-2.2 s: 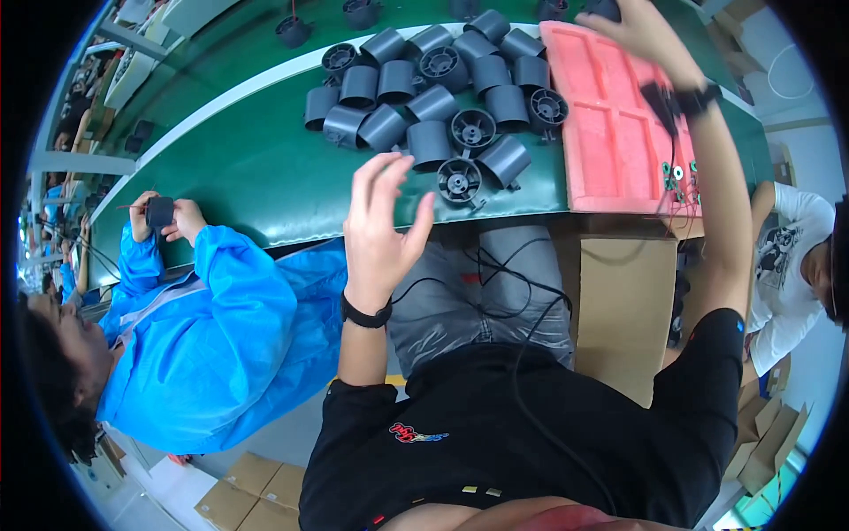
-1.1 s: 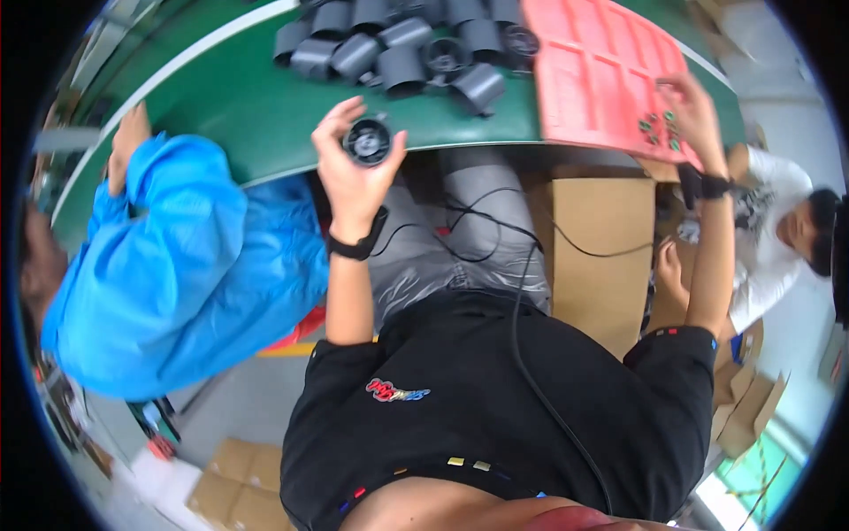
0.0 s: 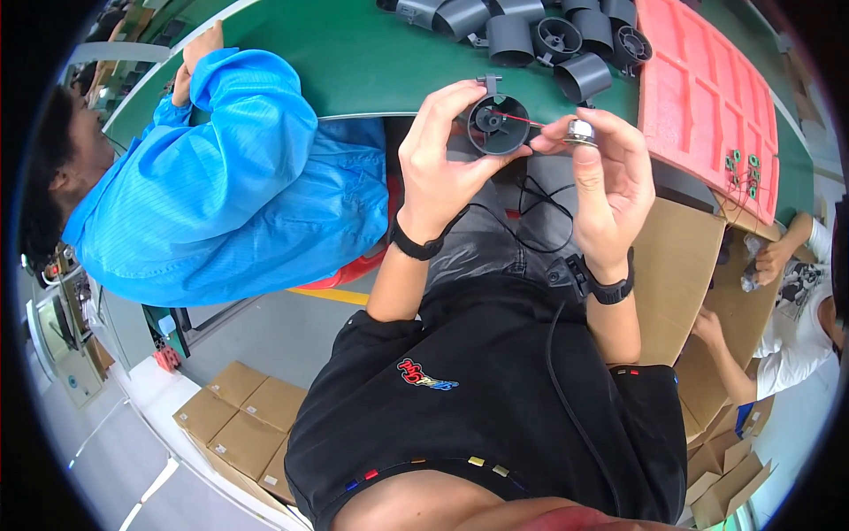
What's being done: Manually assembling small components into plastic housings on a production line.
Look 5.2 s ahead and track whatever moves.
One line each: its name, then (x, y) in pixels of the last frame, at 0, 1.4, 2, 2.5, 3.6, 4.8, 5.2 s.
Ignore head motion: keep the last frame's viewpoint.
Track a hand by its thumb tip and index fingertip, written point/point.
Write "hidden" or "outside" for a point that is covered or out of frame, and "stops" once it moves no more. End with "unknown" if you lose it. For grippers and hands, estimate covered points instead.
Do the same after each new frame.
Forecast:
dark grey plastic housing: (497, 125) (489, 152) outside hidden hidden outside outside
dark grey plastic housing: outside outside outside outside (584, 128) (506, 139) (486, 107)
small motor with red wire: (580, 133) (493, 153) hidden hidden hidden hidden hidden
left hand: (524, 146)/(486, 89) (506, 162)/(481, 125) (576, 98)/(563, 25) (526, 97)/(530, 50) (584, 173)/(562, 83) (531, 185)/(512, 94) (517, 146)/(484, 65)
right hand: (579, 149)/(579, 109) (501, 156)/(520, 136) outside outside (752, 148)/(755, 137) outside outside

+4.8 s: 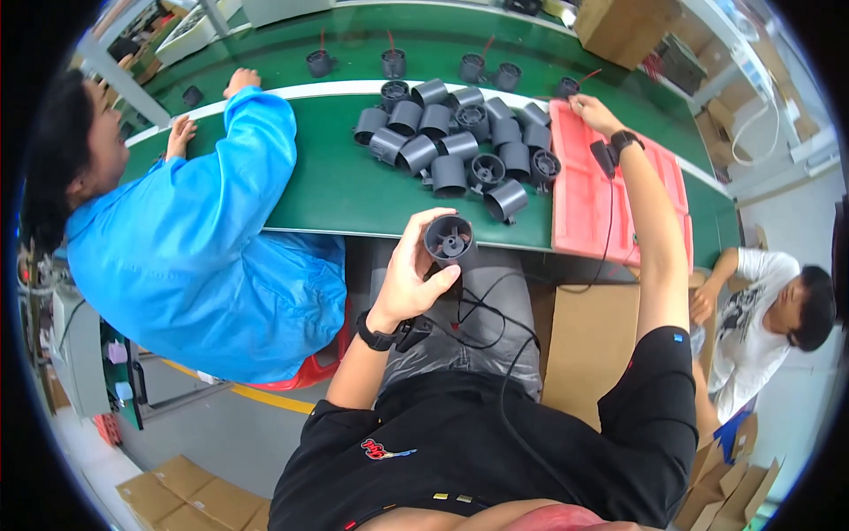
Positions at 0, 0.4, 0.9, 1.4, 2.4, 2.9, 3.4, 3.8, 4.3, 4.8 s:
dark grey plastic housing: (448, 239) (441, 220) (469, 222) (467, 229) (468, 238) (464, 249) (473, 248) (504, 238) (585, 88) hidden
small motor with red wire: hidden hidden (548, 243) (533, 246) (487, 236) (469, 237) (489, 229) (506, 222) hidden hidden
left hand: (466, 268)/(453, 207) (456, 243)/(435, 188) (468, 238)/(464, 187) (468, 246)/(465, 194) (468, 248)/(481, 210) (461, 254)/(474, 219) (462, 246)/(479, 214) (498, 239)/(504, 195) (497, 202)/(502, 171) (460, 181)/(448, 126)
right hand: (575, 101)/(573, 106) (592, 106)/(581, 106) (511, 229)/(526, 227) (507, 225)/(520, 225) (481, 245)/(497, 227) (469, 244)/(487, 233) (470, 234)/(485, 210) (520, 221)/(510, 177) (574, 98)/(586, 76) (649, 210)/(648, 200)

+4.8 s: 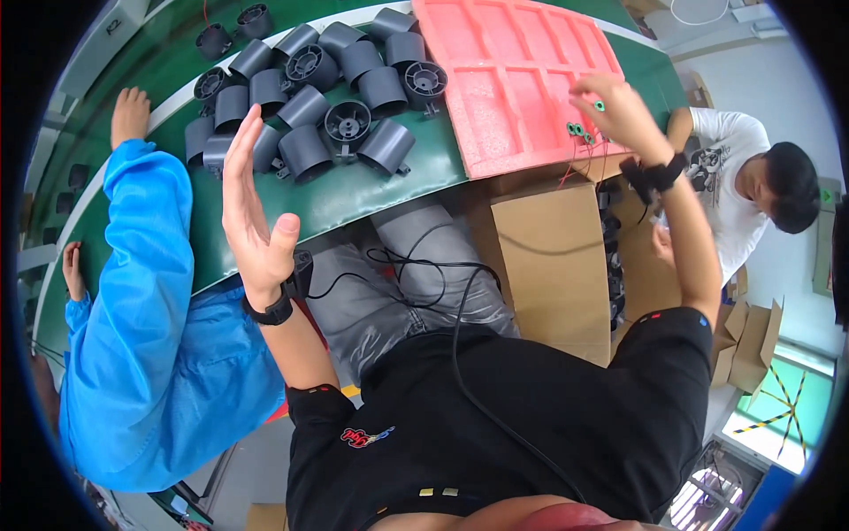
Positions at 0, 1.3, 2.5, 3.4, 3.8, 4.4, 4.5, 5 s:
dark grey plastic housing: (348, 123) (348, 123) (244, 158) (312, 201) (326, 202) (334, 193) (337, 194) (333, 206)
small motor with red wire: (598, 106) (398, 98) (487, 162) (442, 208) (432, 193) (428, 186) (430, 185) (429, 197)
left hand: (303, 210)/(263, 123) (138, 316)/(158, 175) (245, 187)/(224, 158) (337, 215)/(294, 166) (340, 219)/(314, 171) (346, 211)/(324, 161) (347, 212)/(324, 162) (343, 224)/(328, 170)
right hand: (582, 95)/(578, 82) (422, 78)/(393, 79) (485, 147)/(476, 156) (397, 211)/(410, 212) (388, 195)/(403, 195) (389, 191)/(404, 191) (390, 190)/(407, 192) (395, 202)/(412, 200)

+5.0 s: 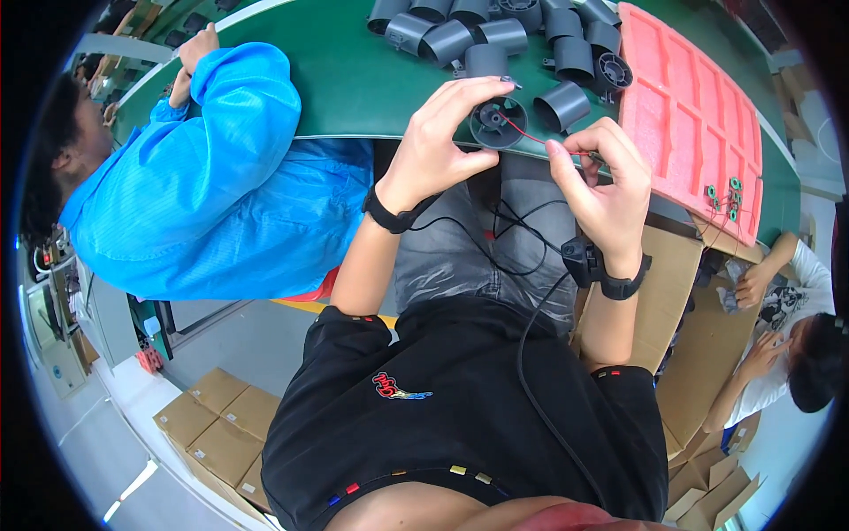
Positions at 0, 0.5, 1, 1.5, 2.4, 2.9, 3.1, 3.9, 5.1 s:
dark grey plastic housing: (497, 121) (502, 138) (496, 145) (473, 133) outside hidden hidden hidden hidden
dark grey plastic housing: (487, 61) (487, 61) (487, 61) (487, 61) (487, 61) (467, 68) (498, 88) (485, 85) (526, 136)
small motor with red wire: (593, 159) (544, 148) (494, 140) hidden hidden hidden hidden hidden hidden
small motor with red wire: hidden hidden hidden hidden hidden hidden hidden (719, 136) (617, 154)
left hand: (493, 145)/(512, 87) (491, 157)/(518, 104) (488, 154)/(504, 112) (478, 147)/(481, 105) (506, 125)/(508, 71) (473, 77)/(480, 64) (493, 79)/(493, 66) (493, 109)/(471, 53) (528, 160)/(528, 97)
right hand: (559, 147)/(576, 154) (527, 137)/(535, 128) (500, 148)/(514, 131) (482, 133)/(493, 119) outside (676, 25)/(678, 15) (726, 176)/(727, 165) (721, 150)/(726, 109) (603, 148)/(599, 130)

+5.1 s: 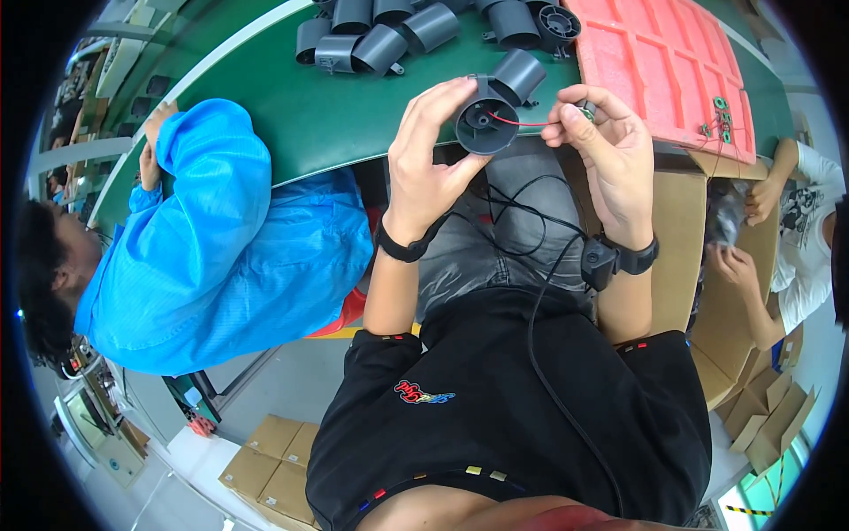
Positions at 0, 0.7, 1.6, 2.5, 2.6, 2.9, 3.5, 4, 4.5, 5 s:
dark grey plastic housing: (486, 122) (486, 153) (486, 172) (481, 112) (473, 106) outside hidden hidden hidden hidden
dark grey plastic housing: (337, 53) (337, 53) (337, 53) (337, 53) (337, 53) (337, 53) (330, 53) (349, 97) (381, 101) (374, 104)
small motor with red wire: (584, 113) (516, 180) (498, 177) (479, 113) (472, 105) hidden hidden hidden hidden hidden
small motor with red wire: hidden hidden hidden hidden hidden hidden (724, 106) (724, 106) (738, 73) (754, 21)
left hand: (497, 144)/(474, 83) (492, 160)/(491, 117) (487, 180)/(503, 151) (489, 132)/(454, 77) (485, 126)/(446, 68) (387, 82)/(328, 47) (320, 81)/(301, 81) (372, 118)/(338, 100) (414, 107)/(357, 84) (408, 101)/(355, 81)
right hand: (567, 112)/(559, 93) (512, 188)/(510, 156) (497, 184)/(514, 168) (462, 110)/(458, 51) (464, 106)/(452, 45) outside outside (737, 125)/(737, 111) (733, 109)/(732, 100) (756, 31)/(751, 14)

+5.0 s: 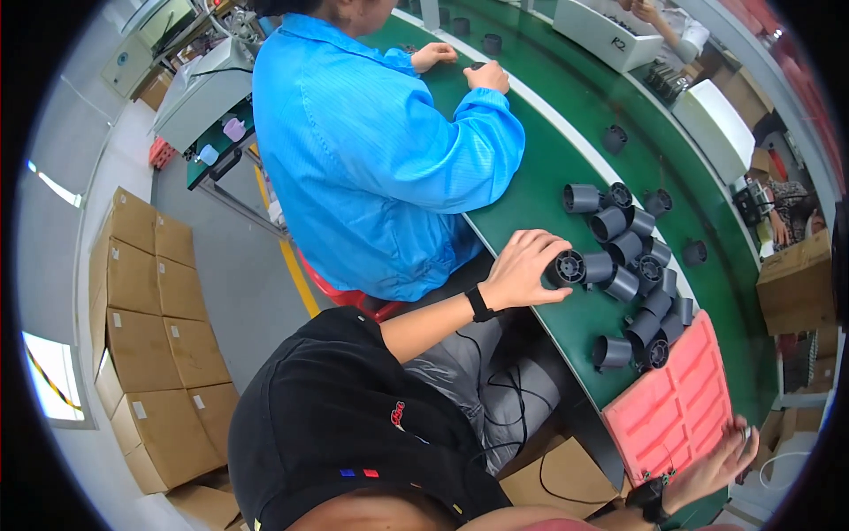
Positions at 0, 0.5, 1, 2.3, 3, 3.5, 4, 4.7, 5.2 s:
dark grey plastic housing: (565, 268) (572, 273) (583, 267) (580, 300) (568, 308) (571, 313) (594, 328) hidden hidden
dark grey plastic housing: (581, 199) (581, 199) (581, 199) (581, 199) (581, 199) (581, 199) (581, 199) (572, 188) (548, 235)
small motor with red wire: (746, 433) (675, 387) (649, 406) (567, 327) (564, 310) (565, 311) hidden hidden hidden
left hand: (574, 289)/(576, 248) (569, 295)/(588, 253) (580, 291)/(599, 250) (570, 290)/(594, 264) (551, 287)/(586, 272) (553, 285)/(584, 274) (580, 298)/(604, 285) (569, 206)/(590, 184) (555, 258)/(567, 226)
right hand: (742, 439)/(751, 430) (673, 381)/(700, 368) (639, 402)/(664, 393) (562, 333)/(581, 332) (566, 327)/(576, 331) (563, 318)/(599, 303) (593, 348)/(620, 305) (733, 351)/(746, 345) (689, 467)/(693, 462)

